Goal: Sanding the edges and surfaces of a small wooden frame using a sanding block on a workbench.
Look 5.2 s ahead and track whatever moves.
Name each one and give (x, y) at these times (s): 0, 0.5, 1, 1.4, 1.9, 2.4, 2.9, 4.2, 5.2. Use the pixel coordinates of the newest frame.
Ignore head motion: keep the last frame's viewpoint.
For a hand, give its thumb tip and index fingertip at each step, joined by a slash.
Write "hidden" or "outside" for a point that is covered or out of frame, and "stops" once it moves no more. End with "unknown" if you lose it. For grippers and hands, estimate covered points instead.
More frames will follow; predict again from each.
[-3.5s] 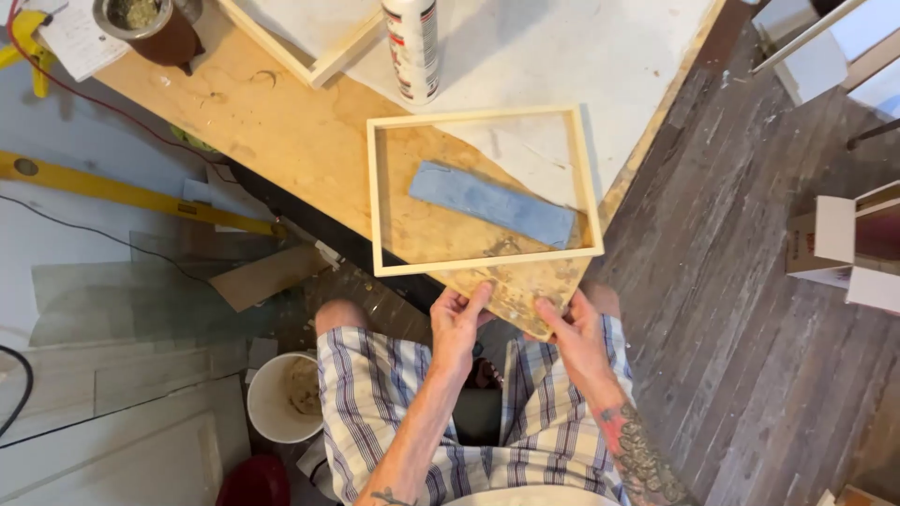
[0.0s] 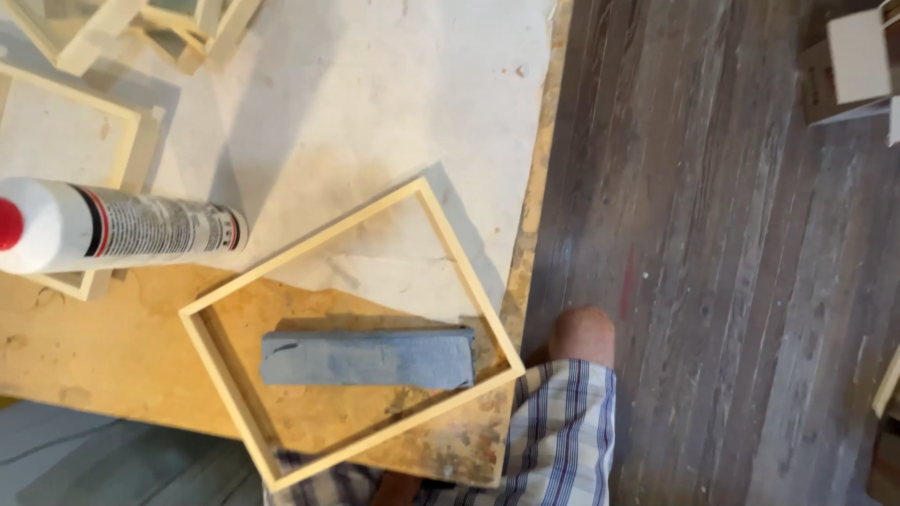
light wooden frame: (352, 330) (352, 330) (352, 330) (352, 330) (315, 375) outside outside outside outside
blue sanding block: (368, 357) (368, 357) (368, 357) (366, 355) (507, 355) (630, 318) (413, 328) stops

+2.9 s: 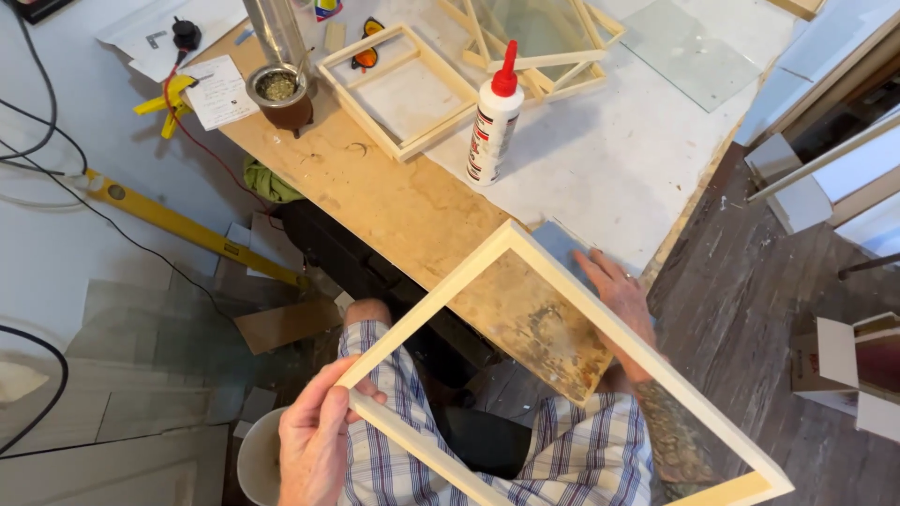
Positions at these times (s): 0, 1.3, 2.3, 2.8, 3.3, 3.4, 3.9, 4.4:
light wooden frame: (562, 401) (485, 413) (523, 419) (631, 339) (838, 184) (844, 154) (733, 113) (740, 110)
clear glass pane: (685, 53) (685, 53) (685, 53) (685, 53) (685, 53) (685, 53) (685, 53) outside
left hand: (338, 388)/(358, 358) (308, 362)/(312, 316) (374, 385)/(388, 340) (552, 356)/(541, 307) (781, 118)/(724, 90) (885, 58)/(853, 44) (776, 116)/(761, 106) (794, 106)/(760, 107)
right hand: (587, 301)/(578, 248) (602, 394)/(593, 351) (645, 411)/(634, 403) (754, 373)/(754, 346) outside outside (882, 93)/(863, 89) (720, 81)/(757, 51)

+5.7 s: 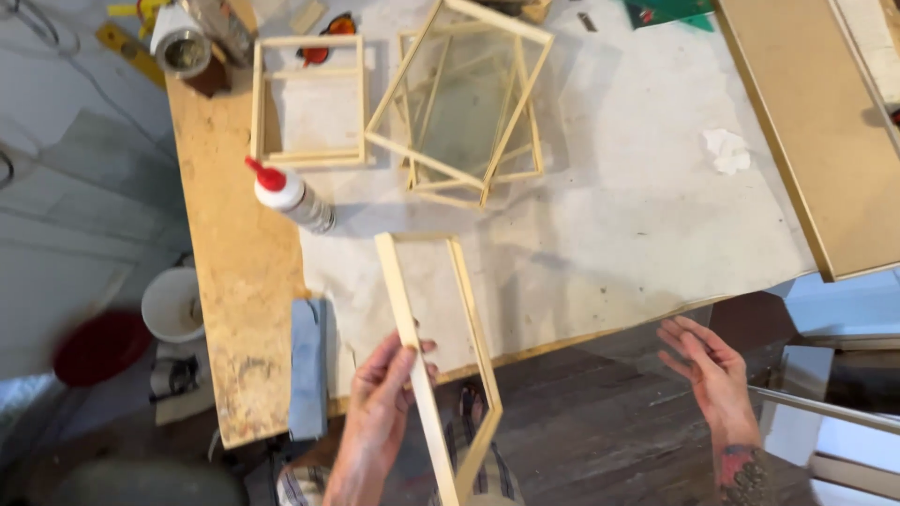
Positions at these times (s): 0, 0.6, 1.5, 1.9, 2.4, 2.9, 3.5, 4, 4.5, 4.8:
light wooden frame: (439, 358) (376, 337) (370, 329) (368, 330) (372, 343) (628, 269) (636, 151) (644, 133) stops
clear glass pane: (619, 368) (482, 295) (437, 305) (365, 324) (371, 344) (630, 268) (638, 149) (646, 121) stops
wooden frame with glass: (458, 91) (458, 91) (458, 91) (458, 91) (458, 91) (458, 91) (458, 91) (458, 91) (471, 82) (477, 83)
left hand: (410, 354)/(419, 332) (342, 324)/(348, 304) (343, 321)/(336, 292) (371, 336)/(335, 303) (345, 348)/(320, 315) (585, 259)/(562, 214) (601, 158)/(568, 138) (533, 129)/(520, 117) (397, 97)/(393, 84) (402, 120)/(391, 111)
right hand: (689, 341)/(679, 322) (531, 352)/(524, 331) (448, 382)/(446, 345) (374, 403)/(372, 353) (421, 335)/(429, 321) (679, 286)/(696, 271) (675, 172)/(692, 150) (660, 147)/(670, 131) (480, 113)/(516, 107) (524, 108)/(556, 73)

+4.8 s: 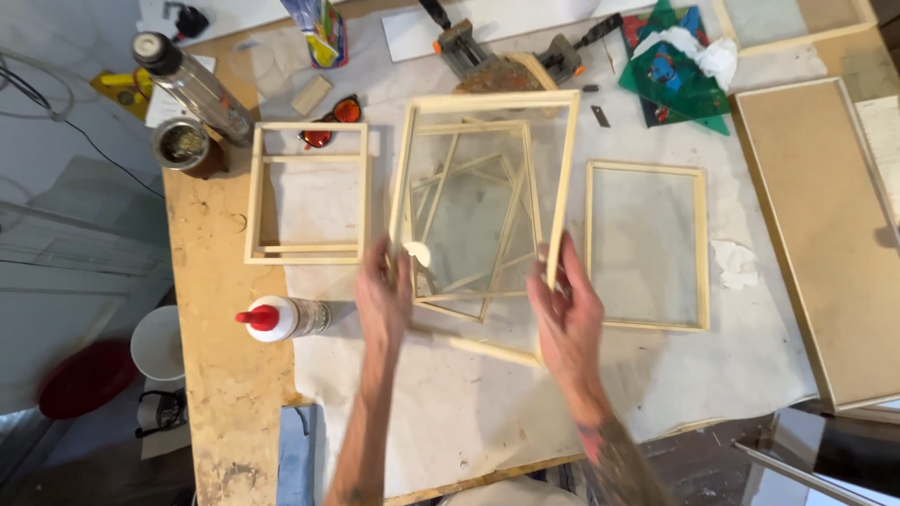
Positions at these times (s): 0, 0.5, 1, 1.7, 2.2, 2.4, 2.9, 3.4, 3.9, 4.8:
wooden frame with glass: (481, 225) (473, 423) outside outside outside outside outside outside outside (705, 374)
left hand: (401, 253)/(390, 236) (439, 429)/(433, 394) outside/(517, 465) unknown
right hand: (527, 282)/(562, 239) outside outside outside outside outside (688, 470)/(617, 419) (696, 428)/(631, 378) (709, 477)/(643, 414) (784, 421)/(798, 384)

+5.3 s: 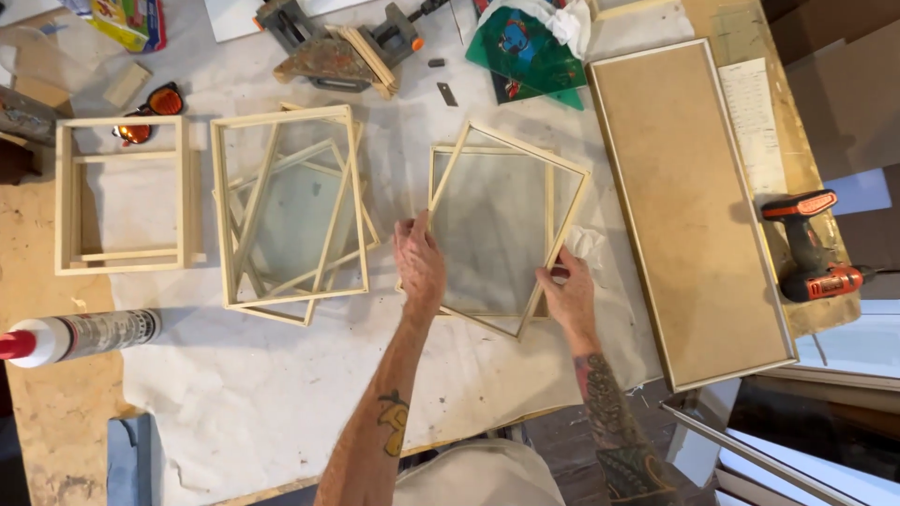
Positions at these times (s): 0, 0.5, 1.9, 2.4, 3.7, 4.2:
wooden frame with glass: (290, 205) (290, 205) (138, 394) (165, 495) (299, 408) (288, 408)
left hand: (424, 232)/(429, 216) (426, 231)/(425, 211) (153, 378)/(151, 349) (230, 441)/(225, 398) (323, 458)/(294, 456) (15, 263)/(9, 250)
right hand: (538, 271)/(562, 248) (534, 271)/(553, 242) (180, 500)/(160, 445) outside (316, 369)/(302, 353) (111, 269)/(173, 229)

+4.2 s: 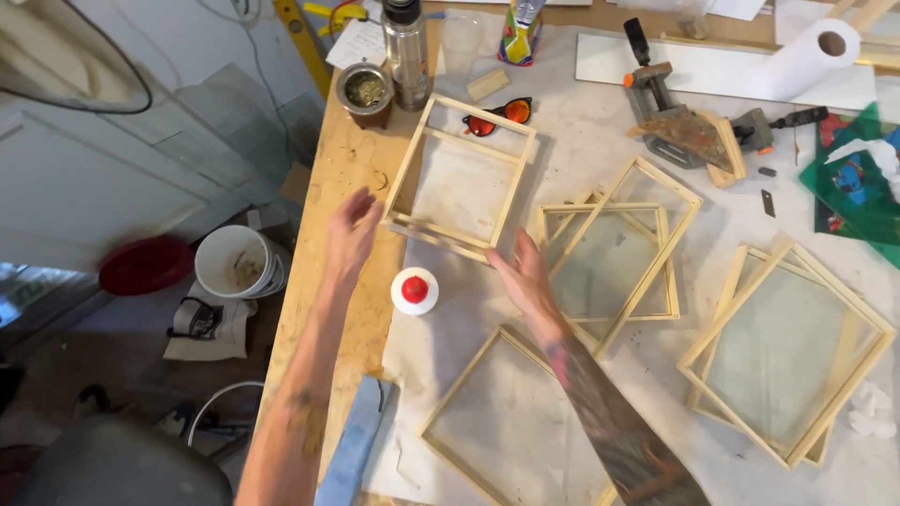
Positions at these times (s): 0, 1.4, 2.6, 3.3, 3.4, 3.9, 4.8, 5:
wooden frame with glass: (517, 429) (517, 429) (517, 429) (517, 429) (517, 429) (517, 429) (531, 446) (523, 439)
small empty wooden frame: (460, 176) (854, 395) (838, 473) (811, 358) (805, 357) (816, 360) (803, 360) (803, 360)
small empty wooden frame: (461, 191) (873, 360) (858, 383) (793, 347) (788, 346) (786, 362) stops
left hand: (381, 208)/(365, 192) (832, 402)/(808, 366) outside (757, 396)/(762, 403) (752, 395)/(757, 402) (779, 437)/(806, 435) outside outside
right hand: (487, 255)/(523, 235) outside (893, 481)/(856, 451) (864, 414)/(881, 400) (860, 413)/(878, 399) (864, 416)/(881, 400) (633, 474)/(627, 429) (600, 451)/(604, 409)

